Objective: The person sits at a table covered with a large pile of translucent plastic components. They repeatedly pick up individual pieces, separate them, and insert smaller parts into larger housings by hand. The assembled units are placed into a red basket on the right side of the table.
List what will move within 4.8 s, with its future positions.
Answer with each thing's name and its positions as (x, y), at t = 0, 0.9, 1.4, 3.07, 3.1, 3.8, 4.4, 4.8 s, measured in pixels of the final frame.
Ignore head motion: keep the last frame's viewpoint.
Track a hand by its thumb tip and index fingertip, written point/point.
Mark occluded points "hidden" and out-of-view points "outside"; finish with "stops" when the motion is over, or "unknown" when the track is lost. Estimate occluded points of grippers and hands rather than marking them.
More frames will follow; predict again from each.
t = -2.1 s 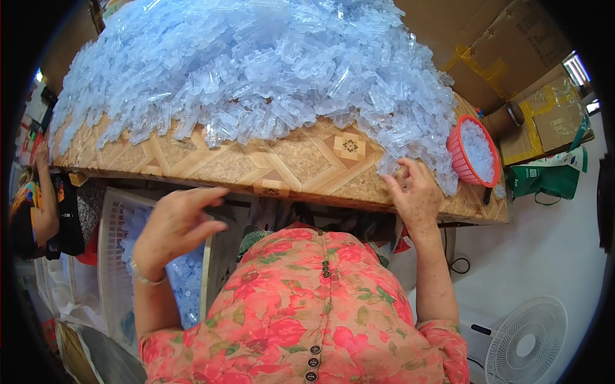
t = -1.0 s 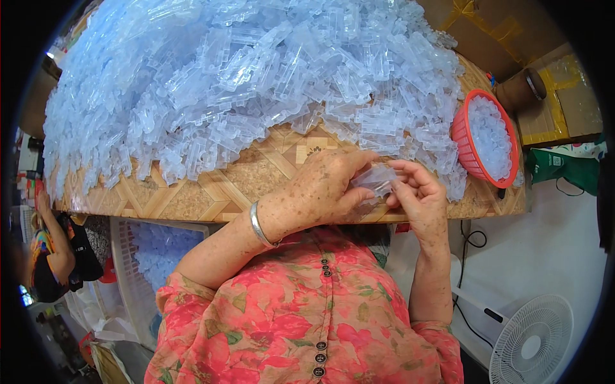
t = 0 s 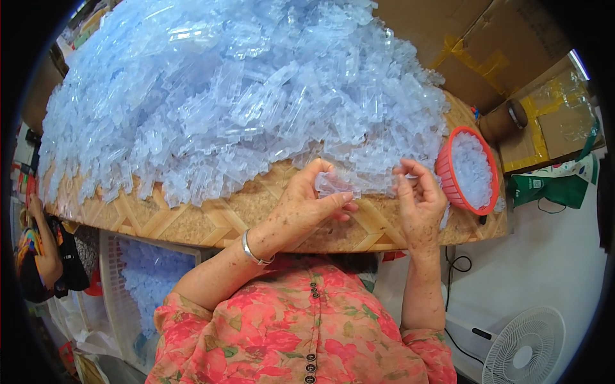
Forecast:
translucent plastic housing half: (335, 184) (330, 167) (324, 160) (322, 158) (322, 159) (333, 164) (339, 172) (339, 167)
translucent plastic shell piece: hidden (422, 103) (359, 172) (348, 166) (348, 165) hidden hidden hidden
left hand: (348, 193)/(342, 178) (338, 175)/(343, 151) (327, 163)/(341, 148) (334, 171)/(336, 137) (334, 172)/(336, 137) (329, 164)/(344, 148) (338, 174)/(350, 161) (338, 169)/(350, 155)
right hand: (399, 177)/(401, 164) (429, 109)/(418, 102) (373, 181)/(363, 159) (337, 192)/(337, 186) (333, 197)/(338, 188) (398, 183)/(404, 132) (395, 67)/(417, 54) (412, 73)/(425, 64)

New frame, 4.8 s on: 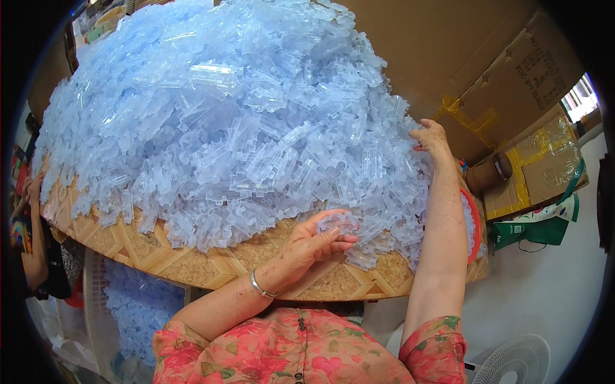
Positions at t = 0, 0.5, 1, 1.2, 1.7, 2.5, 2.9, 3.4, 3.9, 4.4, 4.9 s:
translucent plastic housing half: (338, 225) (327, 213) (328, 218) (323, 216) (322, 212) (328, 217) (327, 218) (333, 225) (334, 226) (324, 217) (325, 218)
translucent plastic shell piece: hidden (389, 174) (349, 221) (346, 224) (347, 222) (360, 232) hidden hidden hidden hidden hidden
translucent plastic shell piece: hidden hidden hidden hidden hidden hidden hidden hidden (408, 105) (356, 224) (354, 226)
left hand: (338, 227)/(347, 213) (323, 215)/(336, 201) (339, 232)/(340, 204) (336, 233)/(337, 202) (321, 212)/(337, 199) (307, 199)/(340, 202) (307, 203)/(336, 205) (318, 214)/(341, 212) (325, 217)/(344, 214) (329, 224)/(338, 203) (338, 237)/(339, 203)
right hand: (407, 130)/(419, 120) (397, 179)/(403, 156) (351, 227)/(353, 203) (342, 229)/(349, 201) (355, 238)/(361, 210) (372, 240)/(375, 210) (400, 241)/(384, 222) (382, 122)/(386, 113) (402, 113)/(402, 108) (366, 236)/(353, 221) (356, 241)/(369, 207)

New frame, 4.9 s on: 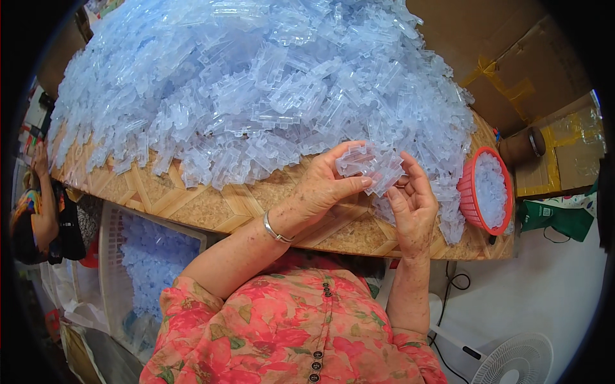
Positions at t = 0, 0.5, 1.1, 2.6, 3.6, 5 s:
translucent plastic housing half: (356, 160) (362, 161) (370, 161) (383, 170) (380, 185) (381, 200)
translucent plastic shell piece: (386, 173) (410, 171) (380, 172) (387, 178) (387, 193) (385, 207)
left hand: (369, 182)/(371, 146) (371, 176)/(374, 151) (365, 165)/(382, 143) (367, 170)/(390, 147) (369, 184)/(389, 160) (368, 205)/(389, 166)
right hand: (387, 189)/(403, 154) (408, 181)/(426, 160) (365, 191)/(389, 166) (360, 196)/(404, 150) (360, 208)/(400, 162) (358, 232)/(400, 171)

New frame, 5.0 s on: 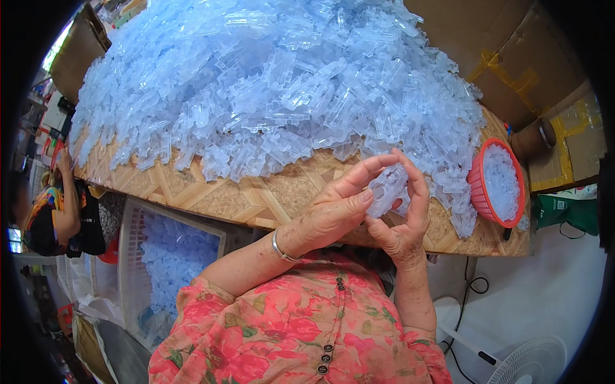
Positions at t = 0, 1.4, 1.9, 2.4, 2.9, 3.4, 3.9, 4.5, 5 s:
translucent plastic housing half: (386, 187) (382, 184) (361, 200) (359, 203) (354, 200) (355, 201) (355, 202) (360, 204) (343, 220)
translucent plastic shell piece: (390, 194) (387, 190) (364, 205) (362, 206) (357, 204) (358, 203) (358, 205) (363, 207) (346, 223)
small translucent round insert: hidden hidden hidden hidden (473, 177) (426, 223) (353, 196) (356, 203) hidden
left hand: (371, 189)/(394, 156) (377, 209)/(386, 158) (360, 212)/(366, 189) (355, 215)/(364, 193) (351, 214)/(358, 190) (350, 214)/(356, 183) (351, 213)/(356, 186) (351, 215)/(357, 193) (338, 228)/(347, 206)
right hand: (365, 218)/(405, 160) (362, 204)/(406, 163) (361, 214)/(380, 190) (492, 167)/(496, 154) (473, 181)/(472, 172) (425, 227)/(426, 216) (357, 211)/(359, 195) (355, 207)/(362, 184) (351, 215)/(354, 216)

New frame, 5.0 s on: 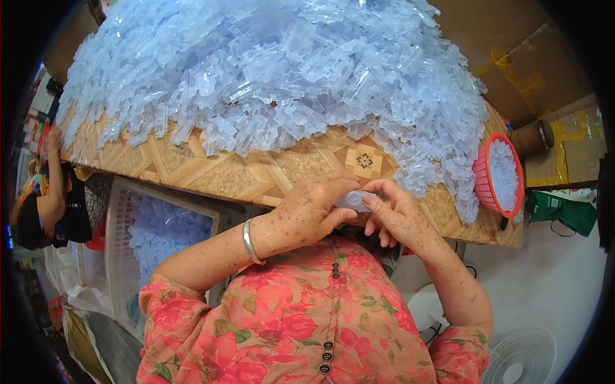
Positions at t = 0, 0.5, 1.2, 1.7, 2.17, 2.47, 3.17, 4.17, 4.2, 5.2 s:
translucent plastic housing half: (355, 201) (349, 202) (331, 213) hidden hidden hidden hidden hidden hidden hidden
translucent plastic shell piece: (357, 204) (352, 206) (333, 217) hidden hidden hidden hidden hidden hidden hidden
translucent plastic housing half: hidden hidden hidden hidden (424, 174) (421, 153) (420, 146) (412, 163) (409, 160) (397, 139)
left hand: (350, 208)/(359, 186) (354, 201)/(367, 187) (319, 222)/(333, 199) (198, 230)/(196, 198) (400, 189)/(408, 159) (420, 164)/(427, 152) (394, 129)/(416, 144) (396, 124)/(424, 148) (399, 128)/(423, 150) (378, 115)/(408, 126)
right hand: (365, 195)/(364, 197) (356, 194)/(359, 201) (351, 211)/(355, 193) (409, 191)/(440, 166) (409, 187)/(444, 158) (407, 178)/(438, 139) (410, 170)/(432, 125) (431, 160)/(431, 146) (431, 159)/(431, 145) (446, 141)/(460, 120)

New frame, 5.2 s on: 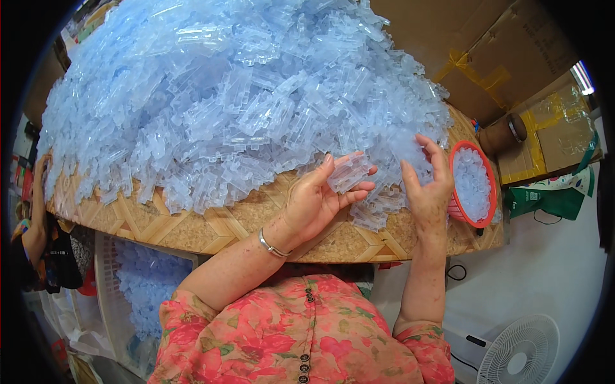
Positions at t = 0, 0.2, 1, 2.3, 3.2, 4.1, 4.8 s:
translucent plastic shell piece: (408, 154) (377, 186) (391, 176) (393, 178) (395, 174) hidden hidden
left hand: (326, 152)/(361, 155) (348, 170)/(361, 158) (337, 157)/(363, 156) (340, 162)/(363, 162) (366, 197)/(369, 160) unknown
right hand: (403, 164)/(417, 139) (385, 203)/(388, 164) (398, 186)/(407, 161) (410, 183)/(407, 161) (418, 173)/(389, 153) (423, 96)/(424, 82) (422, 124)/(412, 110)

